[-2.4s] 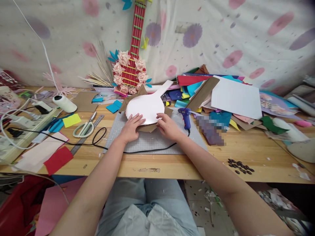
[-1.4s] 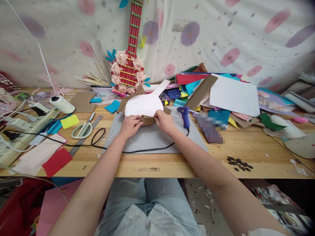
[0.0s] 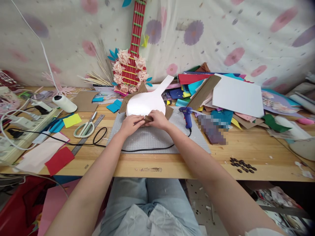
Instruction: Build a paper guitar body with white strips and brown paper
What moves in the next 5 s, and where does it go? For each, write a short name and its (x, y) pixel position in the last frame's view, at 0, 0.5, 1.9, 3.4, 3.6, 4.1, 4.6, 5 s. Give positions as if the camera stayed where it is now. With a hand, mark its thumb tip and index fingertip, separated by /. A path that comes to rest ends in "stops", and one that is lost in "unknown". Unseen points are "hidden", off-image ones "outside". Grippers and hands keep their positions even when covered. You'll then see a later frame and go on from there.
left hand: (144, 123)/(145, 118) (141, 125)/(145, 120) (139, 126)/(142, 120) (142, 126)/(146, 117) (141, 124)/(145, 115) (134, 128)/(137, 115) (141, 126)/(139, 125) (143, 121)/(140, 121)
right hand: (145, 124)/(148, 121) (147, 122)/(151, 120) (138, 126)/(141, 118) (148, 116)/(149, 113) (158, 123)/(158, 112) (157, 125)/(155, 120) (158, 123)/(156, 124) (155, 124)/(154, 121)

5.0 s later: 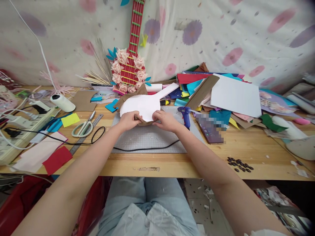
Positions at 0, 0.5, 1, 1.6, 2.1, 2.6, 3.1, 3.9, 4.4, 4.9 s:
left hand: (142, 121)/(138, 121) (142, 120)/(140, 120) (144, 119)/(139, 118) (146, 116)/(140, 117) (145, 116)/(140, 118) (146, 116)/(140, 118) (118, 110)/(116, 114) (132, 124)/(131, 126) (133, 125)/(132, 125) (134, 125)/(134, 119)
right hand: (153, 123)/(153, 121) (147, 120)/(150, 120) (148, 120)/(148, 120) (147, 121)/(146, 119) (143, 126)/(145, 116) (152, 118)/(153, 111) (151, 119)/(153, 111) (148, 127)/(150, 115) (147, 125)/(151, 112) (144, 128)/(151, 110)

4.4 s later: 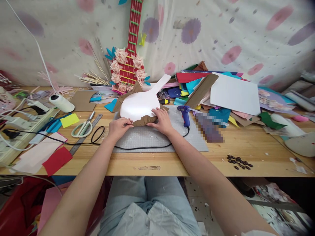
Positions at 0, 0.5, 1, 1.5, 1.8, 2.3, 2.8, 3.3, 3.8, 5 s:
left hand: (132, 125)/(132, 125) (134, 125)/(134, 119) (143, 124)/(142, 115) (130, 122)/(132, 113) (120, 112)/(127, 102) (142, 127)/(150, 115) (145, 120)/(150, 116) (147, 125)/(150, 116) (146, 121)/(147, 119) (136, 116)/(136, 117)
right hand: (147, 125)/(151, 111) (144, 127)/(151, 109) (145, 124)/(152, 109) (154, 125)/(157, 106) (159, 121)/(157, 116) (157, 118)/(153, 120) (157, 115)/(153, 115) (151, 118)/(152, 120) (149, 113)/(150, 114) (149, 115)/(151, 115)

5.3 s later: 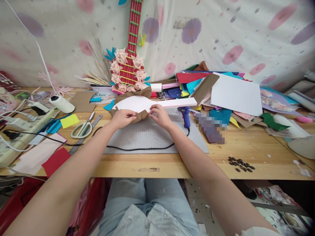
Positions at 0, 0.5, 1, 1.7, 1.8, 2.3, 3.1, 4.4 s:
left hand: (136, 118)/(136, 119) (136, 117)/(137, 119) (140, 121)/(140, 116) (133, 126)/(140, 123) (133, 126)/(139, 122) (141, 125)/(139, 122) (139, 121)/(138, 122) (135, 124)/(138, 115)
right hand: (149, 114)/(149, 115) (147, 118)/(148, 117) (150, 115)/(153, 116) (145, 124)/(145, 124) (145, 123)/(147, 124) (146, 119)/(146, 119) (147, 118)/(145, 119) (182, 116)/(180, 116)

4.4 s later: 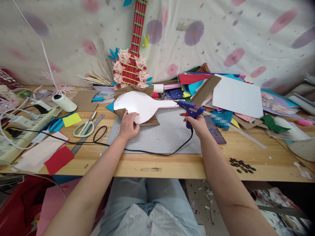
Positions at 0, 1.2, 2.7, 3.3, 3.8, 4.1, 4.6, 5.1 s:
blue hot glue gun: (190, 109) (149, 125) (154, 125) (162, 121) (166, 119) (168, 117) (170, 114) (170, 115)
right hand: (184, 117)/(181, 116) (145, 129)/(146, 125) (150, 129)/(152, 126) (157, 125)/(159, 123) (160, 122)/(162, 122) (161, 120)/(164, 120) (164, 117)/(167, 120) (163, 117)/(167, 121)

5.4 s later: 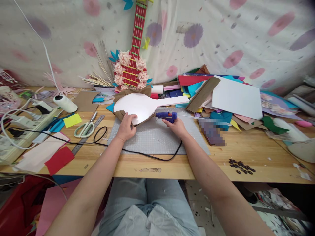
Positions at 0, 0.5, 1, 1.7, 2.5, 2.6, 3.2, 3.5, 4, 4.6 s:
blue hot glue gun: (169, 117) (180, 113) (185, 114) stops
left hand: (133, 127)/(137, 117) (137, 125)/(137, 118) (137, 126)/(138, 117) (139, 123)/(141, 119) (141, 123)/(144, 120) (141, 122)/(144, 121) (140, 122)/(144, 122) (139, 122)/(143, 121) stops
right hand: (163, 119)/(166, 122) (174, 117)/(176, 119) (181, 121)/(188, 119) (154, 118)/(153, 119) (151, 114)/(151, 113) (151, 114)/(149, 112) (150, 105)/(148, 102) (151, 107)/(153, 111) (142, 121)/(144, 118) (141, 120)/(144, 117)

